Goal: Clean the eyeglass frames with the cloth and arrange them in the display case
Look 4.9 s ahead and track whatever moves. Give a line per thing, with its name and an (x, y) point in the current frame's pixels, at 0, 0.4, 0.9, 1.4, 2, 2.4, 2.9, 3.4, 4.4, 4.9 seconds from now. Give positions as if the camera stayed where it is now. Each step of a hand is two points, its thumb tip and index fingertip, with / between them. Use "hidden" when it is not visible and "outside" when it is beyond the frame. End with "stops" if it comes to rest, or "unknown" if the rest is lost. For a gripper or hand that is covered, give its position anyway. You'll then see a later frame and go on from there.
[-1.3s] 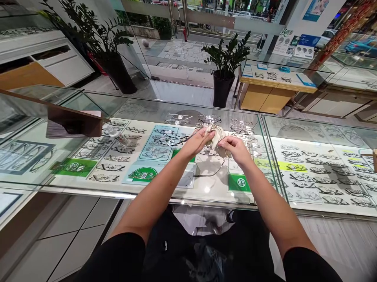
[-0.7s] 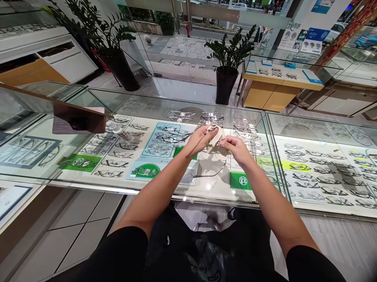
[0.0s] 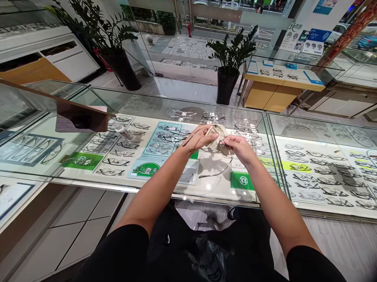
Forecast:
beige cleaning cloth: (216, 136) (216, 138) (218, 139) (216, 143) (210, 163) (218, 166) (219, 137) (220, 137) (220, 139) (224, 136)
thin metal-rimmed eyeglasses: (220, 141) (221, 139) (222, 143) (233, 147) (225, 152) (224, 151) (228, 134) (226, 131) (227, 132) (231, 131)
left hand: (223, 137)/(218, 136) (222, 132)/(218, 136) (223, 129)/(217, 137) (218, 124)/(214, 137) (215, 149)/(210, 157) (216, 156)/(216, 156) (228, 138)/(222, 137) (225, 131)/(220, 141) (229, 137)/(222, 139) (231, 138)/(225, 138)
right hand: (223, 141)/(224, 144) (223, 141)/(223, 144) (220, 142)/(221, 146) (237, 135)/(237, 140) (229, 153)/(238, 164) (228, 144)/(234, 155) (228, 127)/(228, 129) (228, 134)/(228, 135) (229, 130)/(229, 134) (234, 127)/(233, 130)

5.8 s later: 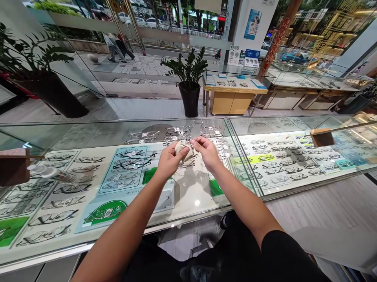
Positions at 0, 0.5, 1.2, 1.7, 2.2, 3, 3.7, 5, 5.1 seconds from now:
beige cleaning cloth: (183, 150) (185, 151) (162, 177) (78, 206) (73, 208) (76, 210) stops
thin metal-rimmed eyeglasses: (190, 144) (192, 145) (196, 147) (192, 150) (192, 150) (194, 132) (179, 96) stops
left hand: (190, 148)/(186, 151) (191, 147)/(188, 153) (147, 172)/(151, 170) (46, 206)/(42, 200) (70, 205)/(56, 213) (182, 142)/(175, 112) (165, 109)/(147, 81) (170, 117)/(137, 89) (171, 117)/(138, 89)
right hand: (190, 141)/(191, 143) (193, 140)/(195, 144) (202, 139)/(201, 139) (198, 143)/(197, 144) (198, 144)/(198, 145) (192, 131)/(199, 133) (192, 112)/(201, 88) (195, 114)/(210, 91) (196, 114)/(211, 91)

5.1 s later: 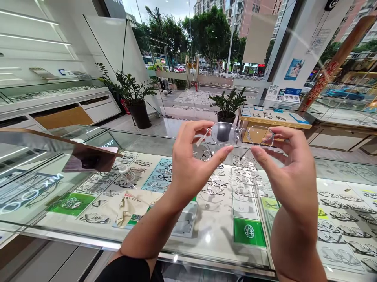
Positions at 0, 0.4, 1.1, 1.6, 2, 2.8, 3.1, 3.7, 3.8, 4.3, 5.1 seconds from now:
thin metal-rimmed eyeglasses: (240, 134) (240, 135) (239, 137) (235, 157) (220, 178) (219, 170) (222, 173) (217, 172) (217, 171) (220, 170) (220, 173)
left hand: (231, 149)/(215, 126) (231, 148)/(216, 127) (230, 153)/(213, 129) (224, 166)/(205, 145) (215, 173)/(204, 157) (215, 170)/(203, 156) (221, 180)/(215, 159) (206, 164)/(204, 156) (205, 161)/(205, 160) (210, 162)/(212, 159) (216, 171)/(217, 162)
right hand: (252, 150)/(268, 131) (252, 149)/(266, 132) (252, 154)/(268, 135) (243, 168)/(259, 149) (227, 177)/(239, 163) (224, 174)/(235, 161) (228, 175)/(227, 176) (232, 173)/(232, 172) (235, 172)/(235, 170) (234, 171)/(233, 168) (225, 174)/(224, 172)

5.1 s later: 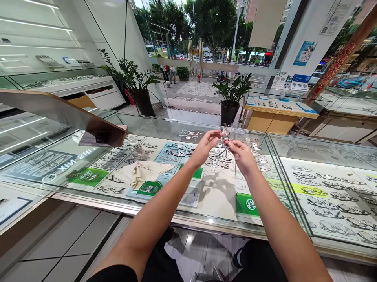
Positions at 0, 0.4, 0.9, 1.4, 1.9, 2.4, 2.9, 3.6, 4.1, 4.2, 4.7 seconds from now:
thin metal-rimmed eyeglasses: (224, 141) (223, 140) (216, 132) (191, 135) (196, 136) (199, 135) (199, 135) hidden hidden hidden hidden
thin metal eyeglasses with tag: (190, 135) (190, 135) hidden hidden hidden hidden (190, 130) (226, 141) (221, 142) stops
left hand: (220, 139)/(221, 133) (227, 146)/(222, 149) (213, 135)/(212, 138) (184, 139)/(185, 137) (186, 144)/(186, 143) (187, 138)/(189, 137) (187, 131)/(189, 130) (225, 143)/(221, 147) (222, 141)/(219, 144) stops
right hand: (228, 143)/(227, 143) (223, 146)/(222, 144) (232, 145)/(227, 144) (224, 143)/(231, 161) (228, 140)/(231, 161) (232, 139)/(231, 160) (241, 137)/(242, 154) (244, 131)/(246, 149) (223, 146)/(230, 149) (222, 147)/(227, 148) (234, 140)/(237, 145)

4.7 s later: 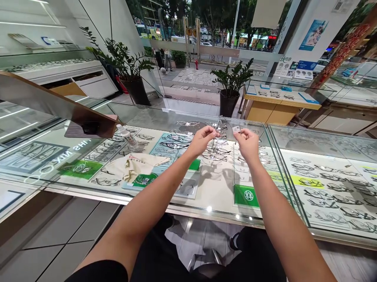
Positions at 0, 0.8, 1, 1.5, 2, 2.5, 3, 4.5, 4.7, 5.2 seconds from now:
thin metal eyeglasses with tag: (220, 132) (224, 134) (222, 134) (221, 129) (225, 133) (227, 134) (234, 130) (221, 134) (218, 138) (227, 132)
small clear spray bottle: (127, 136) (127, 136) (127, 136) (127, 136) (127, 136) (127, 136) (138, 127) (204, 137) (203, 137) (207, 141)
left hand: (219, 133)/(215, 135) (225, 138)/(220, 141) (219, 130)/(215, 134) (217, 131)/(214, 133) (222, 139)/(222, 140) (164, 131)/(154, 120) (149, 126)/(144, 124) (204, 123)/(205, 144) (209, 128)/(204, 145) (218, 134)/(207, 148)
right hand: (233, 132)/(237, 137) (226, 135)/(227, 140) (234, 132)/(236, 139) (223, 137)/(227, 132) (219, 140)/(217, 139) (223, 138)/(221, 135) (232, 133)/(227, 133) (221, 138)/(214, 143) (218, 140)/(212, 148) (228, 134)/(220, 139)

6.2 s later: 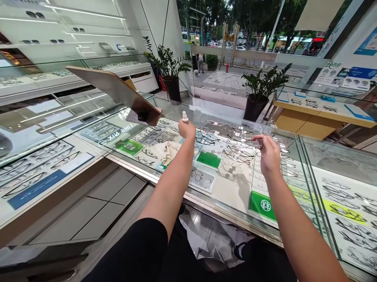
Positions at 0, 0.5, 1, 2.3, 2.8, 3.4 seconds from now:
beige cleaning cloth: (165, 152) (165, 152) (183, 155) hidden (241, 148) (245, 152)
thin metal eyeglasses with tag: (261, 136) (262, 136) (260, 137) (252, 139) (243, 143) (244, 145)
left hand: (189, 123)/(186, 119) (193, 117)/(190, 106) (181, 159)/(180, 158) unknown
right hand: (263, 137)/(255, 138) (264, 137)/(257, 138) (260, 139)/(252, 139) (256, 139)/(247, 143) (243, 143)/(236, 150) (241, 148)/(235, 154)

